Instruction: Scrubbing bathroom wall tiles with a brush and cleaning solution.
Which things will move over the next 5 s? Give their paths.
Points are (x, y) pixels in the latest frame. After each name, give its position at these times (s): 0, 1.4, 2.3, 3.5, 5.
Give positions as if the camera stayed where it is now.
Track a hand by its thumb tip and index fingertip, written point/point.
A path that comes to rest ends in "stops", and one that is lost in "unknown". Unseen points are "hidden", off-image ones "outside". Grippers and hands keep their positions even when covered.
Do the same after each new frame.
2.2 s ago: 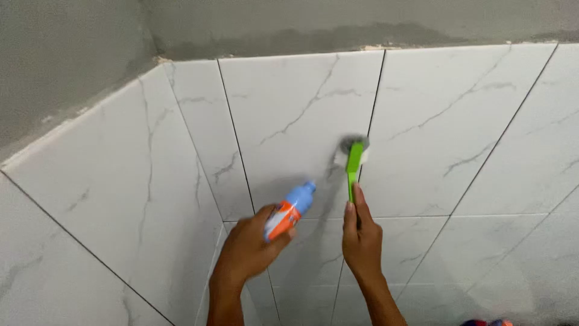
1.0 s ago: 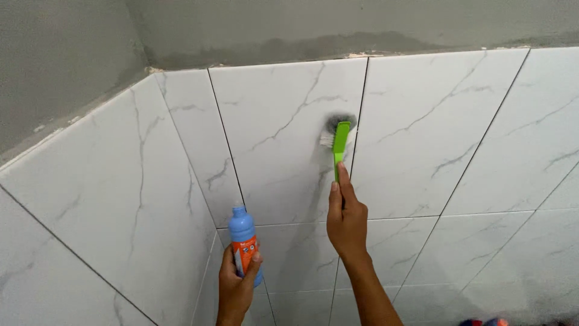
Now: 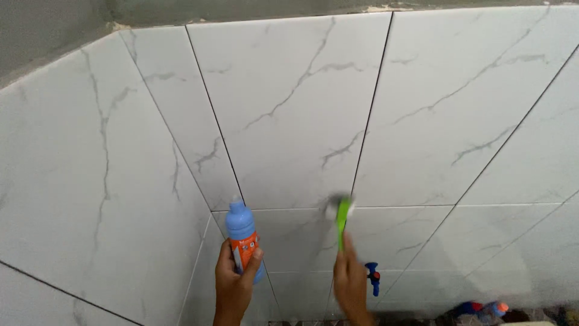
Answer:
green-handled scrub brush: (341, 224) (346, 188) (349, 145) (358, 144) (358, 152)
blue cleaner bottle with orange label: (243, 242) (237, 254) (243, 260) (252, 262) (263, 264)
left hand: (259, 252)/(250, 235) (251, 263)/(244, 247) (260, 275)/(249, 253) (270, 275)/(257, 256) (278, 278)/(269, 255)
right hand: (340, 256)/(346, 234) (347, 225)/(339, 243) (352, 181)/(341, 200) (358, 177)/(351, 201) (360, 189)/(350, 212)

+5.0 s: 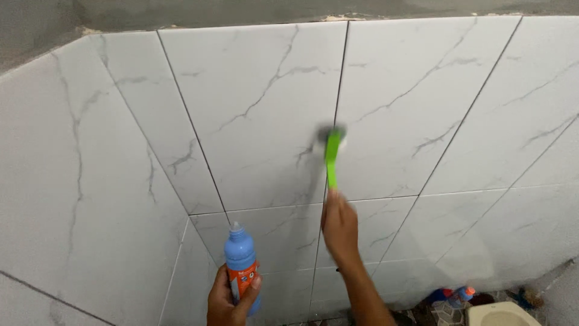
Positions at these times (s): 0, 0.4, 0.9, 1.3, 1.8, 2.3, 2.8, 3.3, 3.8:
green-handled scrub brush: (331, 159) (323, 188) (304, 242) (300, 153) (318, 146) (316, 223) (308, 240) (304, 160) (309, 143)
blue cleaner bottle with orange label: (242, 271) (240, 273) (224, 281) (220, 286) (212, 286) (214, 287) (223, 283) (219, 284) (211, 291)
left hand: (258, 284)/(249, 262) (257, 286)/(245, 262) (241, 291)/(231, 270) (236, 295)/(226, 274) (229, 294)/(219, 277) (230, 295)/(219, 277) (239, 291)/(230, 273) (233, 292)/(222, 273) (226, 300)/(217, 279)
right hand: (334, 194)/(326, 216) (327, 220)/(320, 240) (308, 266)/(303, 287) (303, 185)/(295, 213) (321, 177)/(314, 202) (320, 248)/(313, 267) (312, 264)/(308, 288) (309, 194)/(299, 213) (310, 175)/(301, 200)

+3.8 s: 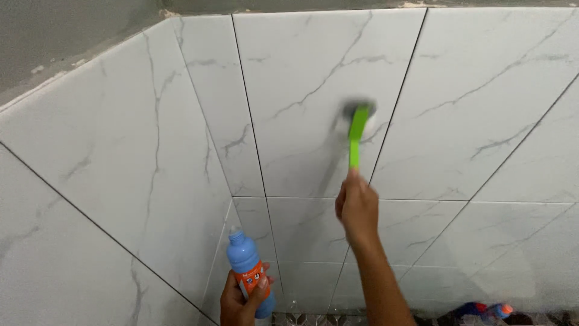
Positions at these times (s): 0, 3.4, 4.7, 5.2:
green-handled scrub brush: (356, 139) (321, 195) (338, 216) (332, 230)
blue cleaner bottle with orange label: (250, 274) hidden (245, 286) (256, 278)
left hand: (263, 284)/(255, 264) (198, 305)/(211, 316) (248, 275)/(247, 263) (268, 284)/(265, 268)
right hand: (354, 170)/(343, 195) (321, 222)/(314, 243) (339, 238)/(329, 256) (337, 252)/(329, 268)

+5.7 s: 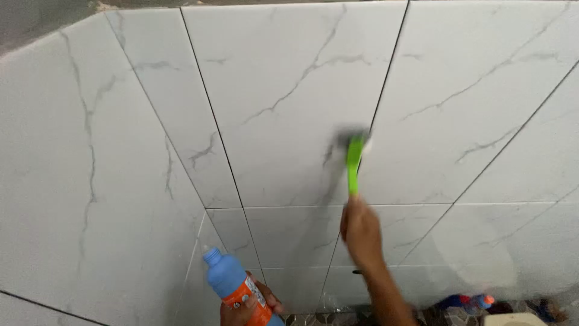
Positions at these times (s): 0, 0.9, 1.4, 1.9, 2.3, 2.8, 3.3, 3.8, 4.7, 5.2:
green-handled scrub brush: (353, 166) (331, 257) (345, 177) (345, 172) (319, 254) (329, 186) (318, 149) (319, 214) (320, 101) (309, 190)
blue cleaner bottle with orange label: (241, 293) (243, 277) (245, 287) (248, 287) (248, 294) (245, 293) (234, 292) (228, 292) (222, 305) (227, 303)
left hand: (255, 296)/(253, 276) (257, 286)/(254, 267) (259, 292)/(253, 273) (260, 289)/(259, 274) (263, 294)/(259, 279) (261, 296)/(254, 280) (249, 290)/(246, 282) (242, 290)/(239, 283) (238, 305)/(233, 294) unknown
right hand: (357, 203)/(344, 225) (336, 276)/(333, 297) (350, 211)/(339, 237) (351, 209)/(334, 229) (325, 275)/(314, 293) (330, 227)/(318, 244) (320, 192)/(306, 216) (320, 246)/(310, 261) (323, 150)/(307, 176) (314, 224)/(303, 244)

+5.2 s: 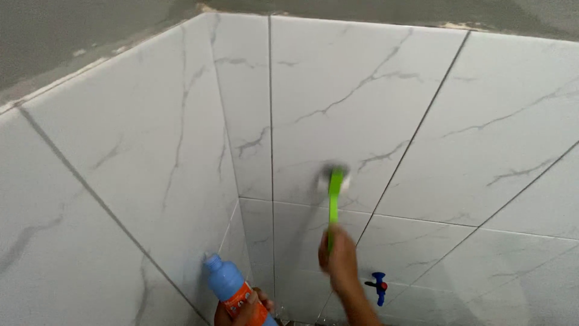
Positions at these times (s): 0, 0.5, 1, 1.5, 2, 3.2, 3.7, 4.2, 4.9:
green-handled scrub brush: (334, 197) (317, 236) (314, 207) (322, 163) (318, 191) (295, 242) (284, 198) (276, 135) (283, 136)
blue cleaner bottle with orange label: (248, 295) (254, 293) (259, 291) (257, 291) (258, 295) (244, 296) (249, 289) (250, 293) (241, 296)
right hand: (337, 229)/(325, 248) (320, 262)/(311, 280) (321, 237)/(311, 258) (321, 201)/(311, 223) (314, 225)/(304, 246) (297, 265)/(290, 283) (284, 230)/(277, 244) (275, 174)/(262, 200) (283, 175)/(271, 206)

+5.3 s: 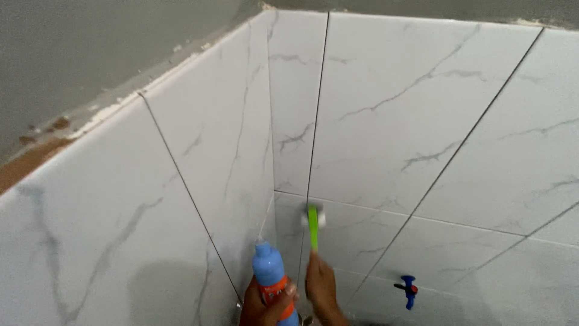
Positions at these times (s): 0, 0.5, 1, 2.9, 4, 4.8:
green-handled scrub brush: (314, 229) (315, 216) (327, 126) (368, 184) (372, 247) (401, 245)
blue cleaner bottle with orange label: (274, 284) (275, 286) (275, 288) (279, 292) (328, 253) (394, 164)
left hand: (290, 294)/(285, 279) (292, 295)/(287, 280) (292, 291)/(286, 279) (296, 303)/(295, 295) (337, 272)/(330, 227) (378, 183)/(366, 167)
right hand: (315, 253)/(308, 277) (316, 244)/(307, 265) (324, 168)/(310, 187) (367, 214)/(350, 236) (372, 269)/(361, 291) (398, 270)/(383, 290)

